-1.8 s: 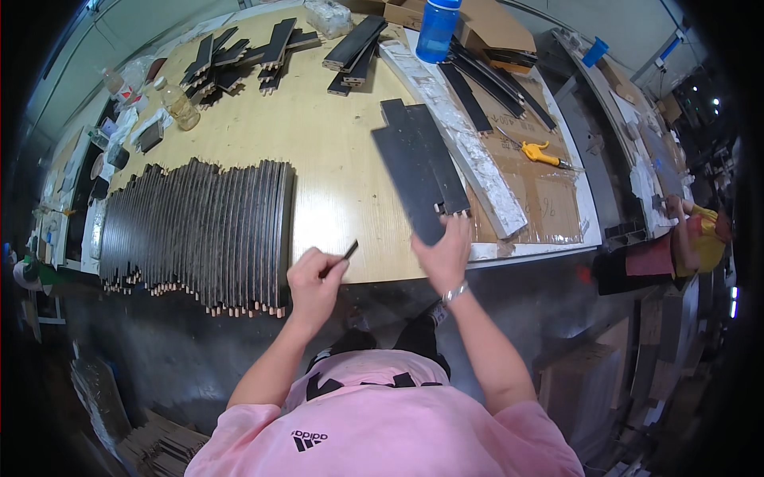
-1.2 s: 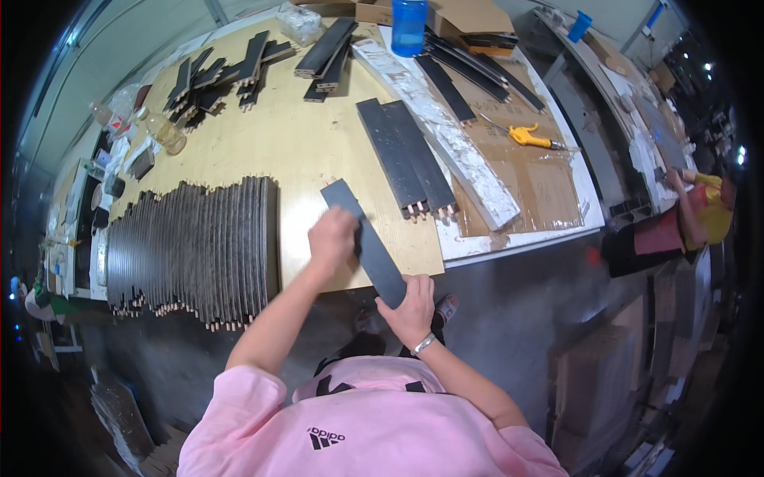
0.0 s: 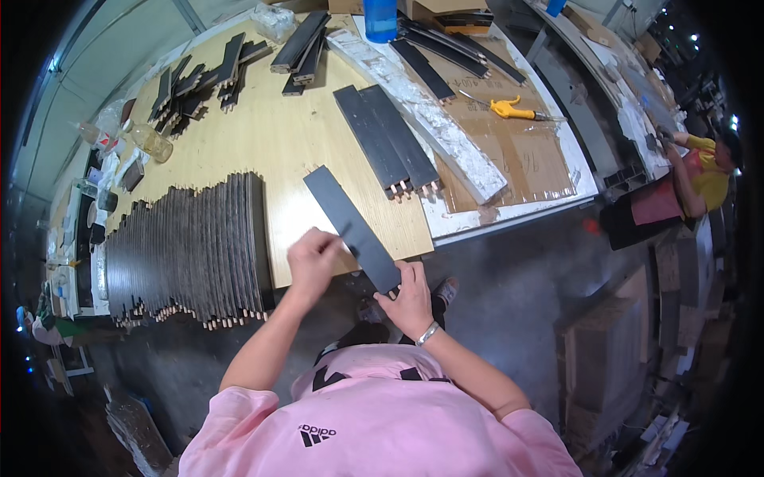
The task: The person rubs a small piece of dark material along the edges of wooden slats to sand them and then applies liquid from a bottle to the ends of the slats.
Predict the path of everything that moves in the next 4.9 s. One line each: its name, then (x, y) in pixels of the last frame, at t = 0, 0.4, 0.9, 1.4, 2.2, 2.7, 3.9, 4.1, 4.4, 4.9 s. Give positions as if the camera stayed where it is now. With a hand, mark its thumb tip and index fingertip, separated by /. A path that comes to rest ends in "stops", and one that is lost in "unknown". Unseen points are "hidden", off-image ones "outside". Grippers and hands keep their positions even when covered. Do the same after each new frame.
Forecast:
small dark sanding strip: (343, 233) (324, 170) (345, 204) (358, 301) (331, 277) (359, 258) (316, 166) (362, 230) (355, 209) (377, 267)
dark wooden slat with dowels: (352, 229) (354, 241) (359, 240) (330, 231) (264, 239) stops
dark wooden slat with dowels: (396, 135) (396, 135) (396, 135) (396, 135) (396, 135) (395, 133) (354, 232) (357, 225) stops
left hand: (338, 243)/(334, 242) (319, 179)/(316, 181) (347, 221)/(347, 222) (355, 307)/(350, 303) (325, 288)/(320, 286) (352, 269)/(348, 265) (313, 175)/(309, 177) (353, 232)/(354, 233) (353, 226)/(352, 227) (368, 271)/(368, 269)
right hand: (380, 297)/(397, 264) (397, 291)/(374, 299) (412, 273)/(382, 288) (354, 282)/(367, 279) (386, 186)/(398, 171) (377, 201)/(393, 184) (381, 298)/(402, 276) (380, 294)/(402, 271) (382, 297)/(405, 271) (423, 289)/(425, 269)

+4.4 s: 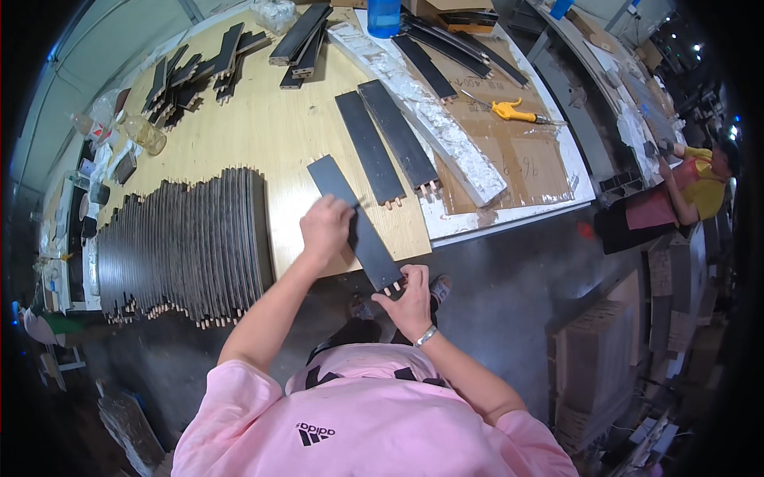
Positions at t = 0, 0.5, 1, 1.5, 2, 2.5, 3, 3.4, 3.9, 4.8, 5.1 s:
small dark sanding strip: (355, 207) (376, 267) (377, 259) (324, 191) (389, 291) (367, 239) (393, 293) (306, 259) (318, 267) (393, 259) (320, 165)
dark wooden slat with dowels: (355, 223) (354, 220) (354, 220) (359, 234) (363, 244) (370, 249) (358, 240) (269, 231) stops
dark wooden slat with dowels: (369, 147) (369, 147) (369, 147) (369, 147) (369, 147) (369, 147) (369, 147) (369, 147) (369, 140) (352, 221) (361, 226)
left hand: (352, 224)/(351, 225) (367, 271)/(367, 269) (370, 274)/(371, 273) (319, 205)/(315, 204) (372, 276)/(373, 279) (356, 244)/(359, 245) (376, 295)/(372, 293) (302, 273)/(298, 274) (312, 278)/(309, 278) (381, 258)/(379, 256) (323, 181)/(318, 182)
right hand: (380, 297)/(403, 271) (421, 291)/(424, 270) (416, 290)/(416, 267) (387, 289)/(384, 280) (408, 289)/(384, 293) (424, 279)/(380, 292) (404, 276)/(380, 281) (305, 301)/(306, 290) (383, 199)/(396, 179) (386, 284)/(405, 259) (386, 285)/(409, 253)

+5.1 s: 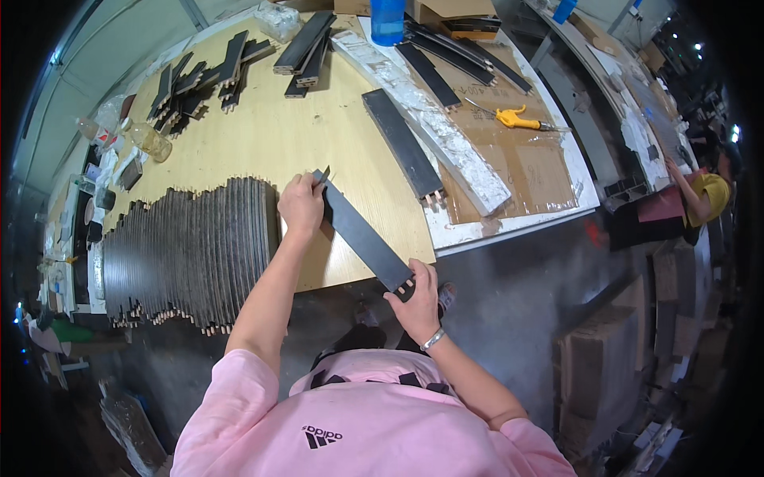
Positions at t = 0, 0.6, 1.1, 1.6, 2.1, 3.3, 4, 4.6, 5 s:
small dark sanding strip: (323, 175) (410, 289) (332, 176) (375, 229) (356, 208) (381, 291) (352, 302) (339, 290) (345, 296)
dark wooden slat with dowels: (364, 236) (362, 235) (363, 243) (365, 242) (367, 244) (356, 235) (345, 226) stops
left hand: (327, 191)/(322, 192) (400, 291)/(396, 289) (329, 187)/(325, 187) (364, 229)/(365, 230) (349, 206)/(346, 206) (374, 300)/(371, 298) (352, 309)/(349, 302) (336, 297)/(333, 299) (343, 299)/(342, 304)
right hand: (390, 294)/(412, 262) (405, 291)/(424, 264) (404, 291)/(383, 299) (409, 291)/(384, 299) (411, 287)/(389, 294) (394, 294)/(395, 302) (326, 238)/(320, 228) (318, 228)/(315, 224) (319, 228)/(316, 223)

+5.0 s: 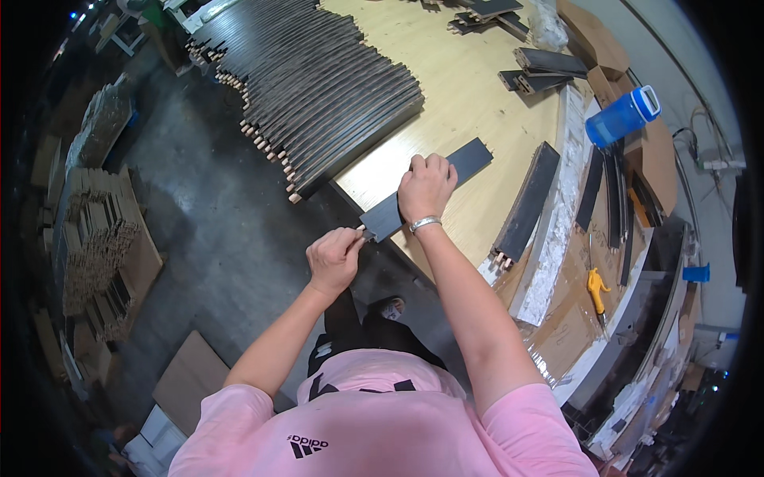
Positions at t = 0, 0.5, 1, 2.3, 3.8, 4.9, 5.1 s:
small dark sanding strip: (365, 235) (367, 227) (373, 231) (367, 224) (368, 230) (386, 225) (390, 258)
dark wooden slat with dowels: (426, 191) (426, 188) (428, 190) (427, 189) (432, 192) (441, 206) (449, 209)
left hand: (361, 235)/(356, 237) (362, 233)/(357, 234) (365, 235)/(362, 234) (360, 234)/(358, 231) (378, 234)/(372, 237) (387, 233)/(393, 252) (390, 262)/(397, 264)
right hand: (409, 172)/(411, 166) (411, 171)/(412, 166) (411, 172)/(413, 166) (411, 171)/(412, 165) (419, 177)/(419, 171) (415, 239)/(421, 202) (415, 229)/(420, 195)

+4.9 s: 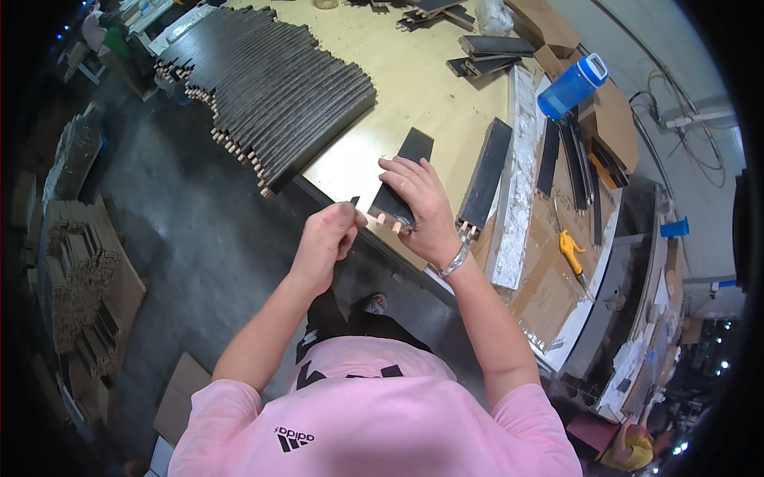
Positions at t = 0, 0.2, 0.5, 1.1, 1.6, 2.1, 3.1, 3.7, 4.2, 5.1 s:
small dark sanding strip: (355, 202) (360, 226) (383, 222) (390, 247) (370, 232) (378, 265) (393, 264) (328, 278) (292, 302) (271, 341)
dark wooden slat with dowels: (402, 179) (409, 177) (403, 173) (405, 180) (403, 226) (397, 247) (411, 267) (377, 294) (347, 317) (322, 313)
left hand: (356, 208)/(364, 226) (361, 230)/(367, 232) (378, 227)/(378, 219) (377, 247)/(379, 236) (364, 235)/(374, 239) (377, 270)/(383, 272) (377, 271)/(377, 261) (321, 292)/(319, 290) (281, 313)/(277, 310) (263, 343)/(258, 340)
right hand: (383, 213)/(383, 176) (381, 200)/(381, 168) (377, 194)/(376, 164) (370, 214)/(373, 183) (382, 281)/(366, 246) (415, 228)/(414, 220) (396, 277)/(395, 257) (369, 303)/(365, 286) (344, 323)/(342, 304) (329, 329)/(326, 306)

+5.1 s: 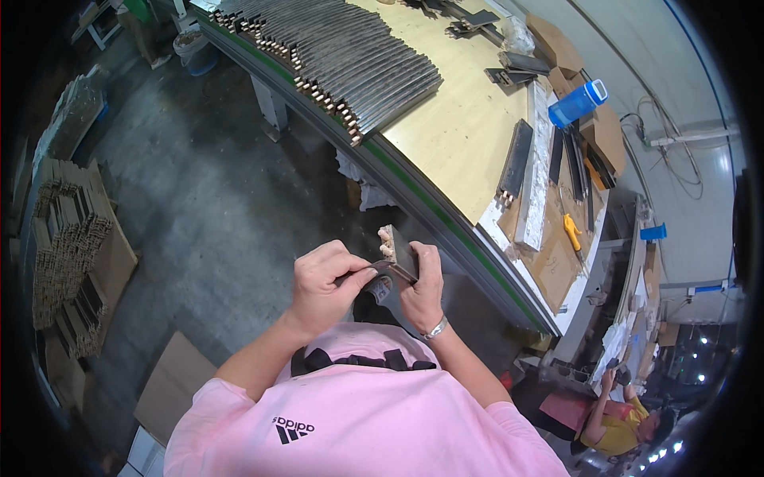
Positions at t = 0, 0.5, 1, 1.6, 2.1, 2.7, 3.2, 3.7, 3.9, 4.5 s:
small dark sanding strip: (377, 266) (368, 243) (352, 229) (355, 226) (364, 239) (369, 248) (367, 251) (368, 256) (362, 253) (371, 277)
dark wooden slat with dowels: (400, 254) (398, 242) (392, 239) (390, 245) (396, 249) (403, 257) (402, 271) (402, 276) (406, 275) (410, 273)
left hand: (366, 271)/(364, 265) (357, 251)/(352, 250) (346, 239)/(341, 238) (347, 236)/(342, 235) (353, 245)/(349, 242) (356, 256)/(355, 252) (356, 261)/(355, 256) (354, 261)/(353, 258) (349, 260)/(345, 259) (363, 282)/(360, 277)
right hand: (402, 272)/(408, 246) (414, 261)/(415, 234) (395, 261)/(398, 239) (389, 264)/(393, 243) (400, 262)/(403, 239) (409, 269)/(412, 247) (404, 280)/(409, 259) (409, 287)/(411, 264) (411, 285)/(415, 263) (411, 280)/(418, 256)

